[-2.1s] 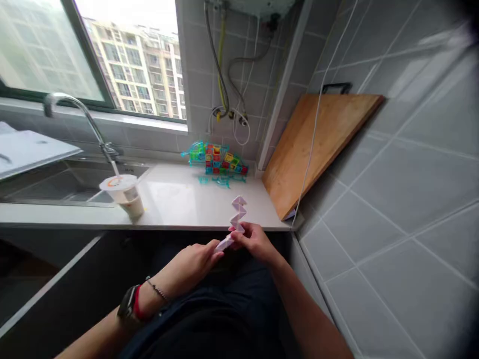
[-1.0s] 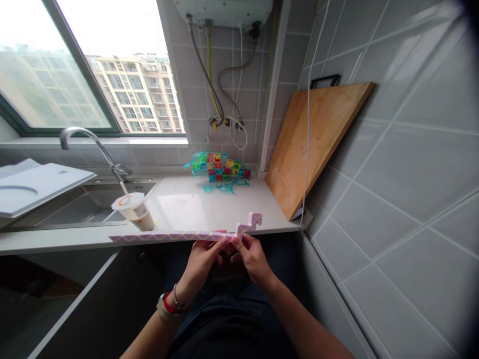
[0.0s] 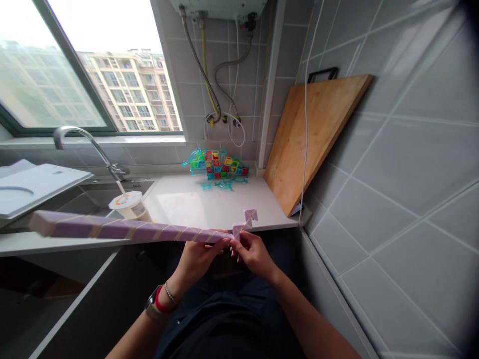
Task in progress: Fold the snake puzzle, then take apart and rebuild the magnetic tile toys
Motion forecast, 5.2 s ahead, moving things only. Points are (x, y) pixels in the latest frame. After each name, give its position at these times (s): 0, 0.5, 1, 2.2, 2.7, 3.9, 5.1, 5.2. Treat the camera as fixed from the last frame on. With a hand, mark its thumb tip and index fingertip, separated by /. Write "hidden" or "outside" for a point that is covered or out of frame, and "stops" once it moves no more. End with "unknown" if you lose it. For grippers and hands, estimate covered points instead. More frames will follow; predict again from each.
pink and white snake puzzle: (180, 233) (189, 219) (215, 218) (230, 220) (236, 222) (223, 263) (219, 221) (216, 224)
left hand: (225, 242)/(227, 237) (226, 239)/(227, 239) (228, 244)/(224, 250) (224, 245)/(235, 253) (218, 241)/(228, 259) (207, 243)/(218, 252) (198, 231)/(198, 219) (204, 233)/(210, 226)
right hand: (231, 242)/(232, 249) (227, 247)/(229, 250) (224, 258)/(221, 258) (226, 229)/(229, 231) (225, 248)/(222, 241) (231, 268)/(201, 267) (220, 220)/(222, 222) (217, 224)/(218, 224)

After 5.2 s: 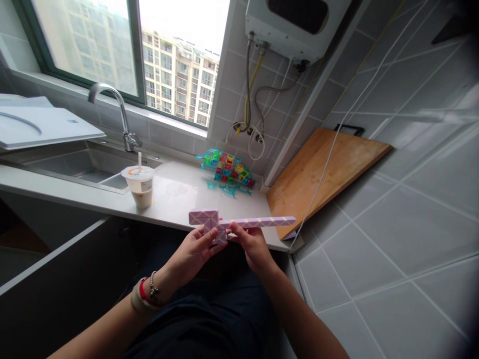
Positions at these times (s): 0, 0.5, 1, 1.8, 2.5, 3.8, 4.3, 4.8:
pink and white snake puzzle: (228, 224) (219, 229) (221, 235) (219, 223) (221, 226) (219, 244) (217, 250) (211, 257)
left hand: (218, 228)/(221, 224) (224, 234)/(223, 225) (219, 240)/(219, 233) (215, 226)/(214, 218) (223, 224)/(226, 226) (233, 244)/(225, 244) (231, 245)/(227, 251) (226, 249)/(227, 258)
right hand: (231, 224)/(228, 225) (239, 234)/(238, 224) (224, 240)/(226, 249) (230, 229)/(220, 233) (221, 241)/(220, 241) (234, 249)/(232, 255) (236, 254)/(229, 252) (236, 255)/(227, 249)

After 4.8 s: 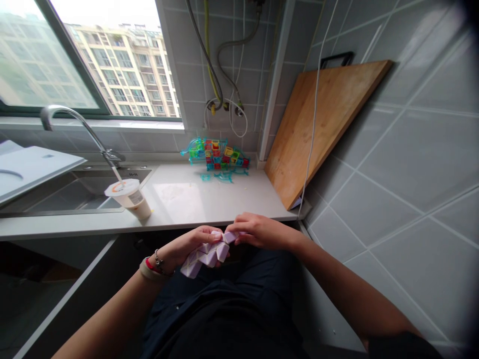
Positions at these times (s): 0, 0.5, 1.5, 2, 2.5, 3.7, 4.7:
pink and white snake puzzle: (211, 250) (214, 255) (219, 234) (218, 238) (216, 238) (227, 248) (227, 240)
left hand: (224, 239)/(228, 246) (226, 247)/(226, 252) (226, 242)/(222, 234) (230, 236)/(228, 235) (225, 223)/(226, 217) (229, 228)/(230, 229) (222, 223)/(224, 221)
right hand: (236, 241)/(227, 237) (234, 239)/(227, 240) (239, 235)/(236, 230) (239, 236)/(236, 231) (235, 224)/(231, 214) (240, 234)/(236, 239) (244, 228)/(233, 236)

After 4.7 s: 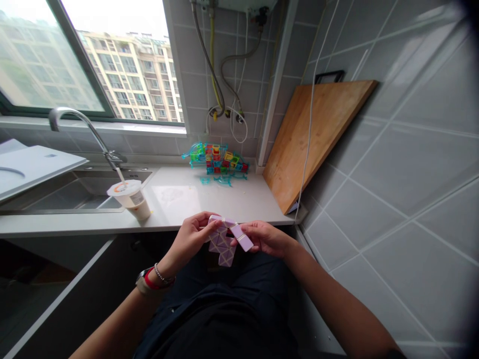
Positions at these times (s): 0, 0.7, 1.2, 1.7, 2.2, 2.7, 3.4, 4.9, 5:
pink and white snake puzzle: (226, 239) (216, 223) (219, 248) (218, 247) (224, 253) (220, 235) (219, 216) (208, 172) (206, 170)
left hand: (222, 223)/(223, 221) (206, 210)/(208, 210) (222, 225)/(224, 235) (223, 226)/(224, 230) (227, 233)/(233, 227) (219, 220)/(220, 215) (190, 194)/(200, 193) (204, 176)/(204, 176) (201, 175)/(202, 175)
right hand: (242, 228)/(231, 236) (227, 241)/(237, 216) (233, 246)/(229, 233) (230, 253)/(231, 236) (229, 240)/(234, 238) (236, 223)/(231, 233) (230, 233)/(228, 226) (209, 181)/(209, 182) (210, 180)/(211, 181)

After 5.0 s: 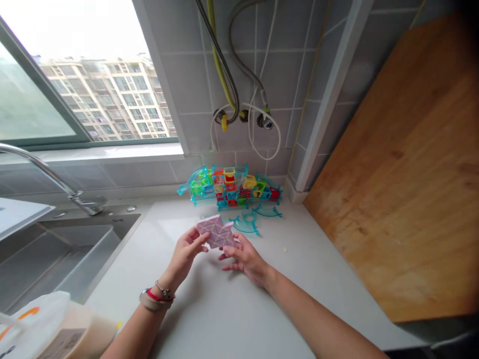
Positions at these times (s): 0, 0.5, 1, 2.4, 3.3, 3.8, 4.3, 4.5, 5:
pink and white snake puzzle: (217, 232) (175, 216) (175, 222) stops
curved translucent teal track piece: (245, 226) (245, 226) (245, 226) (245, 226) (245, 221) (234, 241) (232, 247) (230, 245) (224, 242)
curved translucent teal track piece: (268, 212) (268, 212) (268, 212) (268, 212) (268, 212) (268, 212) (270, 220) (273, 218) (248, 233)
left hand: (209, 235)/(209, 229) (172, 222)/(167, 224) (176, 225)/(170, 219) (235, 244)/(227, 255) (238, 241)/(239, 246) (230, 233)/(239, 236) (232, 235)/(233, 242) (229, 233)/(233, 237) (222, 229)/(230, 231)
right hand: (225, 250)/(226, 239) (223, 253)/(222, 251) (221, 257)/(220, 256) (229, 256)/(235, 264) (257, 227)/(258, 229) (265, 225)/(264, 223) (273, 226)/(274, 226) (273, 223)/(276, 226) (254, 236)/(252, 226)

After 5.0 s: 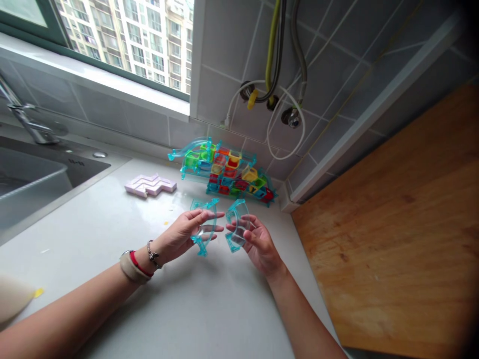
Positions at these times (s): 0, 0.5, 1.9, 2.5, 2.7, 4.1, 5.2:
curved translucent teal track piece: (207, 227) (209, 220) (215, 233) (215, 236) (215, 236) (224, 232) (285, 234)
curved translucent teal track piece: (235, 225) (238, 230) (225, 234) (226, 236) (225, 237) (234, 233) (290, 232)
left hand: (211, 212)/(217, 218) (216, 225)/(215, 213) (220, 233)/(218, 213) (221, 234)/(218, 216) (221, 234)/(219, 216) (217, 218)/(220, 210) (217, 234)/(219, 238)
right hand: (246, 231)/(244, 219) (247, 223)/(240, 218) (228, 236)/(229, 222) (227, 236)/(229, 223) (228, 235)/(229, 223) (238, 228)/(237, 224) (279, 223)/(284, 230)

